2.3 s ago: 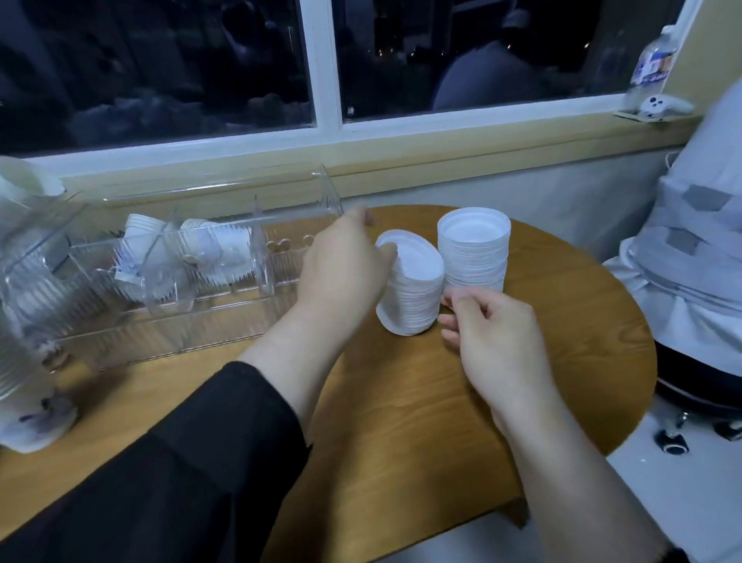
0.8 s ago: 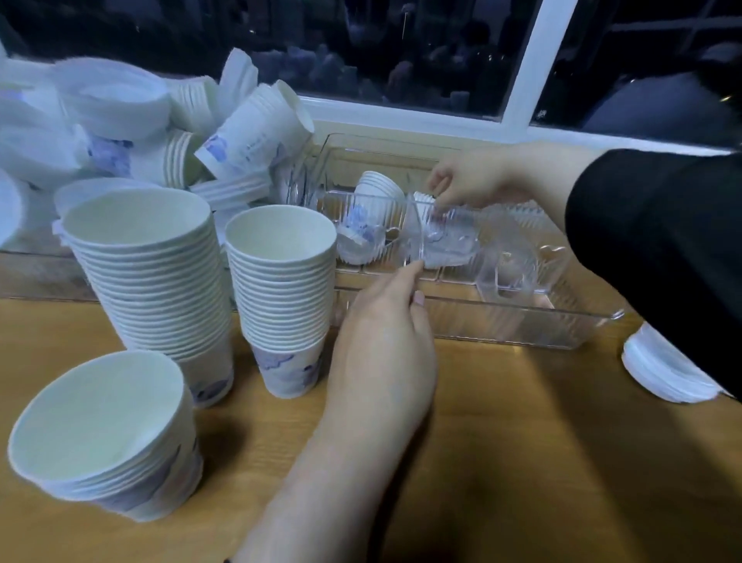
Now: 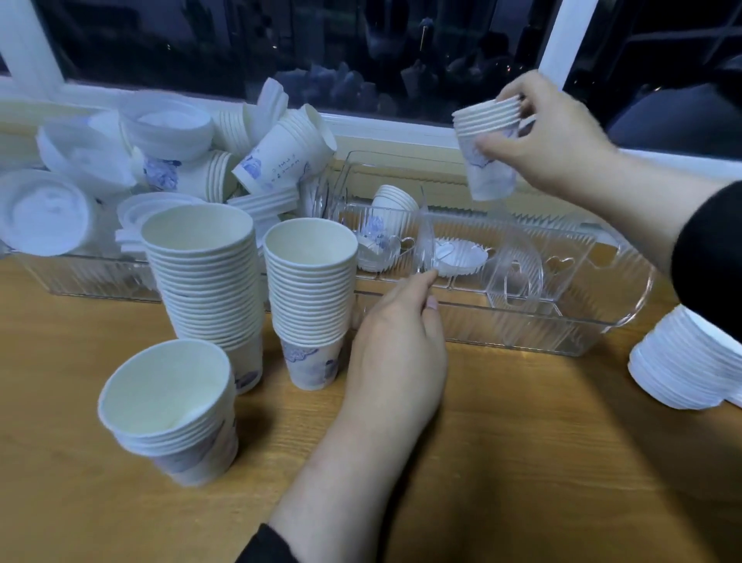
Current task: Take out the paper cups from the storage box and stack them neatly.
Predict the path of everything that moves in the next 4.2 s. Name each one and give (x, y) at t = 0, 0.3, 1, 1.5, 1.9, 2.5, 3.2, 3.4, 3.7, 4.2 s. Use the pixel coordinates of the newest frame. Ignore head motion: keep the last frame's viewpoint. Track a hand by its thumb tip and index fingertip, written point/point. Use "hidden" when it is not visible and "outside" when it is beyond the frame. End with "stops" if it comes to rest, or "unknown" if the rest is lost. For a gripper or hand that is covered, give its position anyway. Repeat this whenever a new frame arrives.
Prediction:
short stack of paper cups: (488, 149) (478, 125) (13, 410) hidden hidden hidden hidden hidden hidden hidden
short stack of paper cups: (387, 218) (387, 218) (387, 218) (387, 218) (384, 203) (371, 168) (88, 306) hidden hidden hidden
stack of paper cups with purple print: (174, 412) (174, 412) (174, 412) (174, 412) (174, 412) (174, 412) (192, 414) (202, 379) (219, 363) (162, 388)
left hand: (426, 296)/(432, 263) (367, 294)/(400, 295) outside/(27, 285) (77, 310)/(99, 306) (132, 344)/(131, 317) (138, 345)/(137, 312) (143, 478)/(116, 313) (169, 460)/(124, 308) (189, 451)/(140, 316) (98, 458)/(174, 405)
right hand: (480, 135)/(498, 112) (490, 115)/(534, 38) (38, 396)/(136, 298) (405, 191)/(406, 180) (389, 193)/(403, 184) (370, 139)/(378, 129) (88, 307)/(100, 248) (107, 385)/(89, 335) (206, 416)/(186, 356) (458, 449)/(430, 423)

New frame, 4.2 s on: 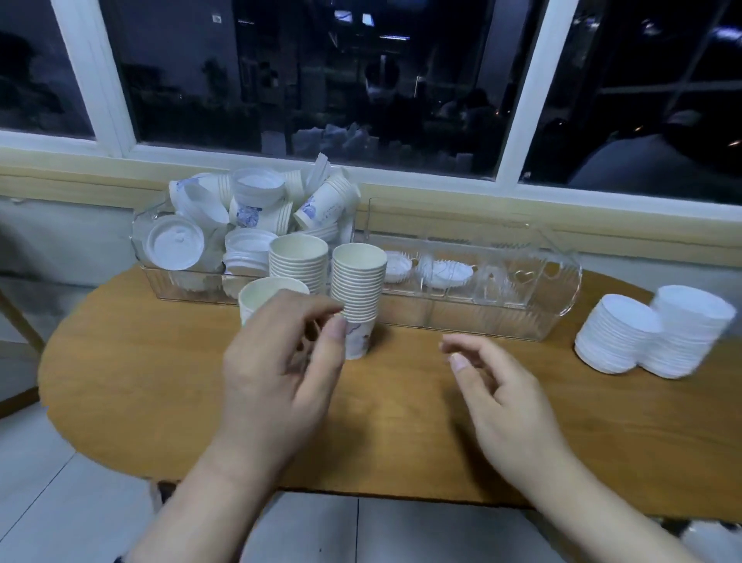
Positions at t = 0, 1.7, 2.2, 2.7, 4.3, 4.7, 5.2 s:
few nested white lids: (448, 274) hidden (453, 246) (468, 253) (437, 299) (445, 299) (471, 361)
few nested white lids: (395, 268) (395, 268) (395, 268) (395, 268) (402, 268) (423, 189) (504, 356)
left hand: (330, 314)/(335, 312) (439, 282)/(435, 261) (443, 276)/(437, 250) (447, 263)/(439, 249) (425, 301)/(430, 286) (432, 303)/(439, 289) (454, 336)/(476, 342)

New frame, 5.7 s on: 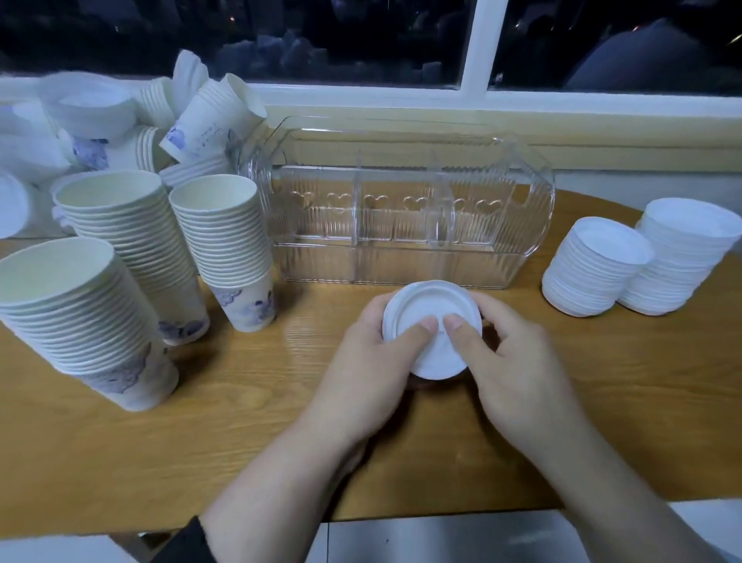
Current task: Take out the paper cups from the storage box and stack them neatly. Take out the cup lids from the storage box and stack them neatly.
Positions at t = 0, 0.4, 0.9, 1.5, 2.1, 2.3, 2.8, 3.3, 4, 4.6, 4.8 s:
stack of paper cups with purple print: (83, 325) (83, 325) (83, 325) (83, 325) (83, 325) (83, 325) (83, 325) (83, 325) (83, 325) (125, 313) (161, 312)
medium stack of paper cups: (228, 252) (228, 252) (228, 252) (228, 252) (228, 252) (228, 252) (228, 252) (228, 252) (228, 252) (242, 251) (276, 260)
tall stack of paper cups: (133, 246) (133, 246) (133, 246) (133, 246) (133, 246) (133, 246) (133, 246) (133, 246) (133, 246) (133, 246) (179, 206)
few nested white lids: (430, 333) (435, 348) (539, 292) (627, 221) hidden hidden hidden hidden hidden hidden hidden
few nested white lids: (431, 326) (433, 341) (523, 288) (621, 209) hidden hidden hidden hidden hidden hidden hidden
left hand: (435, 311)/(434, 296) (432, 343)/(437, 323) (505, 279)/(523, 274) (586, 197)/(587, 199) (612, 267)/(616, 242) (618, 266)/(623, 240) (629, 262)/(609, 248) (634, 240)/(635, 214) (82, 383)/outside (160, 357)/(127, 261) (198, 360)/(164, 260)
right hand: (451, 316)/(437, 296) (444, 351)/(443, 328) (565, 300)/(568, 277) (678, 292)/(658, 278) (651, 298)/(641, 268) (642, 300)/(640, 265) (646, 298)/(634, 268) (653, 298)/(638, 275) (436, 317)/(424, 310) (217, 317)/(261, 249) (248, 316)/(288, 252)

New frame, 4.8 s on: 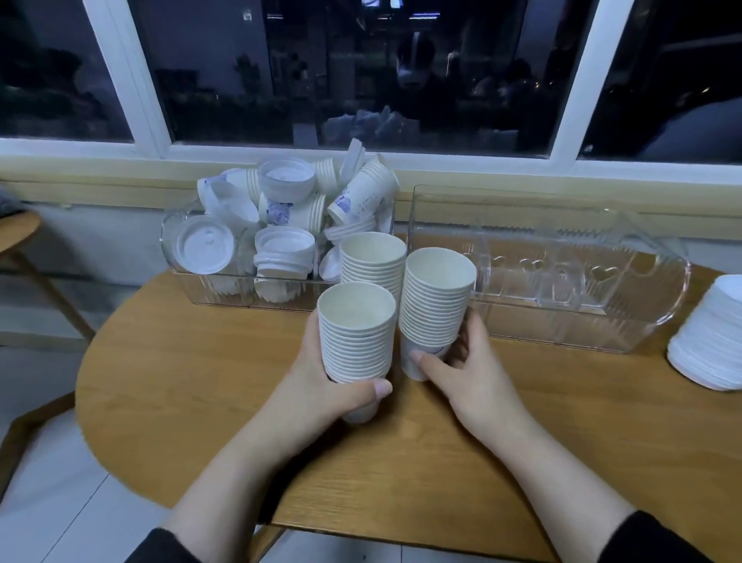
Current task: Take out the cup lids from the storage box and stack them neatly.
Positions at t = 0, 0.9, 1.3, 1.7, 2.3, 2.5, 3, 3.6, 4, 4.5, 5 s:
stack of paper cups with purple print: (356, 346) (473, 335) (476, 336) (457, 349) (468, 334) (475, 337) (535, 353) (588, 244) (581, 232) (561, 248) (550, 280)
medium stack of paper cups: (432, 310) (528, 308) (532, 311) (525, 317) (532, 305) (531, 310) (705, 239) (605, 276) (621, 279) (620, 269) (620, 269)
tall stack of paper cups: (372, 262) (466, 257) (470, 257) (472, 274) stops
left hand: (389, 390)/(351, 303) (494, 387)/(447, 298) (503, 385)/(423, 300) (367, 346)/(370, 332) (501, 386)/(442, 308) (500, 387)/(453, 320) (567, 410)/(508, 338) (620, 295)/(554, 237) (604, 267)/(556, 211) (593, 280)/(536, 218) (573, 306)/(580, 290)
right hand: (412, 356)/(439, 304) (510, 364)/(523, 321) (534, 358)/(561, 316) (535, 392)/(516, 374) (504, 361)/(543, 306) (505, 347)/(554, 294) (659, 261)/(733, 219) (597, 287)/(664, 229) (644, 285)/(676, 242) (625, 275)/(620, 241) (622, 290)/(617, 264)

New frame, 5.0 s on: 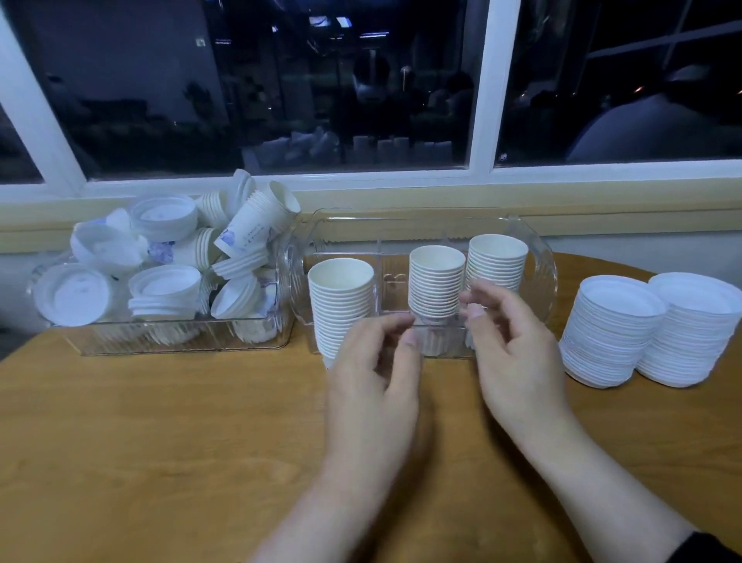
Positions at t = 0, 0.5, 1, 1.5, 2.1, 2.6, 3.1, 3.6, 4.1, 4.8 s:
tall stack of paper cups: (341, 304) (341, 322) (337, 241) (320, 282) (324, 289) stops
stack of white lids: (610, 331) (610, 331) (610, 331) (610, 331) (610, 331) (610, 331) (606, 327) (583, 363) (466, 354) (459, 362)
stack of white lids: (689, 329) (689, 329) (689, 329) (689, 329) (689, 329) (689, 329) (677, 330) (663, 366) (547, 358) (535, 347)
left hand: (410, 333)/(417, 315) (305, 392)/(323, 338) (236, 380)/(250, 338) (224, 375)/(235, 344) (350, 412)/(362, 388) (605, 401)/(543, 341) (650, 377)/(589, 314) (627, 420)/(576, 345) (500, 409)/(445, 342) (306, 371)/(280, 344)
right hand: (473, 307)/(468, 281) (318, 367)/(358, 299) (300, 273)/(356, 226) (300, 292)/(339, 259) (471, 370)/(464, 363) (681, 384)/outside (660, 378)/(692, 315) (640, 420)/(669, 350) (522, 415)/(558, 336) (499, 452)/(492, 438)

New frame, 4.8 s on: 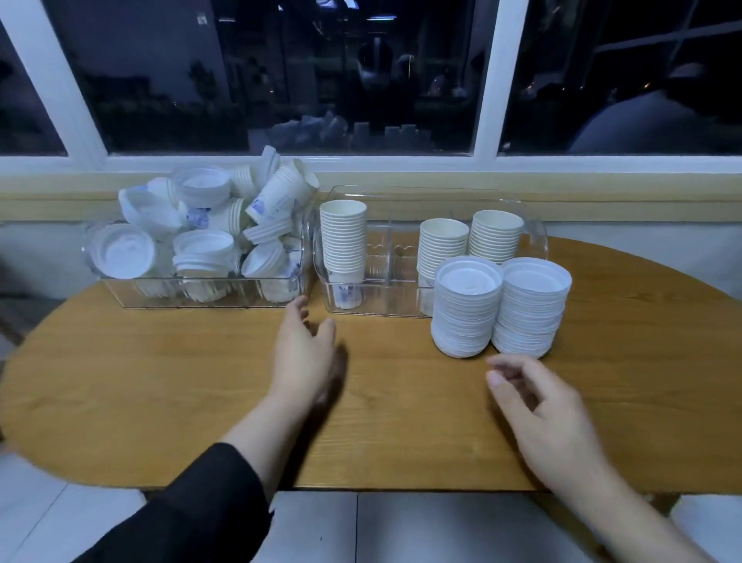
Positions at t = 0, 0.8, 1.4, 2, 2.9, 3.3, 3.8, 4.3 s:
short stack of paper cups with blue print: (276, 195) (276, 195) (268, 200) (269, 127) (441, 222) hidden hidden hidden
small bunch of white lids: (268, 230) (268, 230) (268, 230) (268, 230) (268, 230) (268, 230) (262, 230) (248, 220)
left hand: (329, 321)/(305, 299) (302, 320)/(300, 293) (195, 297)/(198, 282) (225, 304)/(231, 289) (284, 324)/(289, 309) (258, 318)/(260, 304) (231, 314)/(233, 303) (187, 282)/(204, 295)
right hand: (491, 379)/(486, 367) (357, 335)/(355, 305) (255, 182)/(283, 154) (280, 117)/(277, 114) (457, 167)/(462, 179) (282, 257)/(284, 253) (288, 242)/(266, 227) (258, 231)/(246, 217)

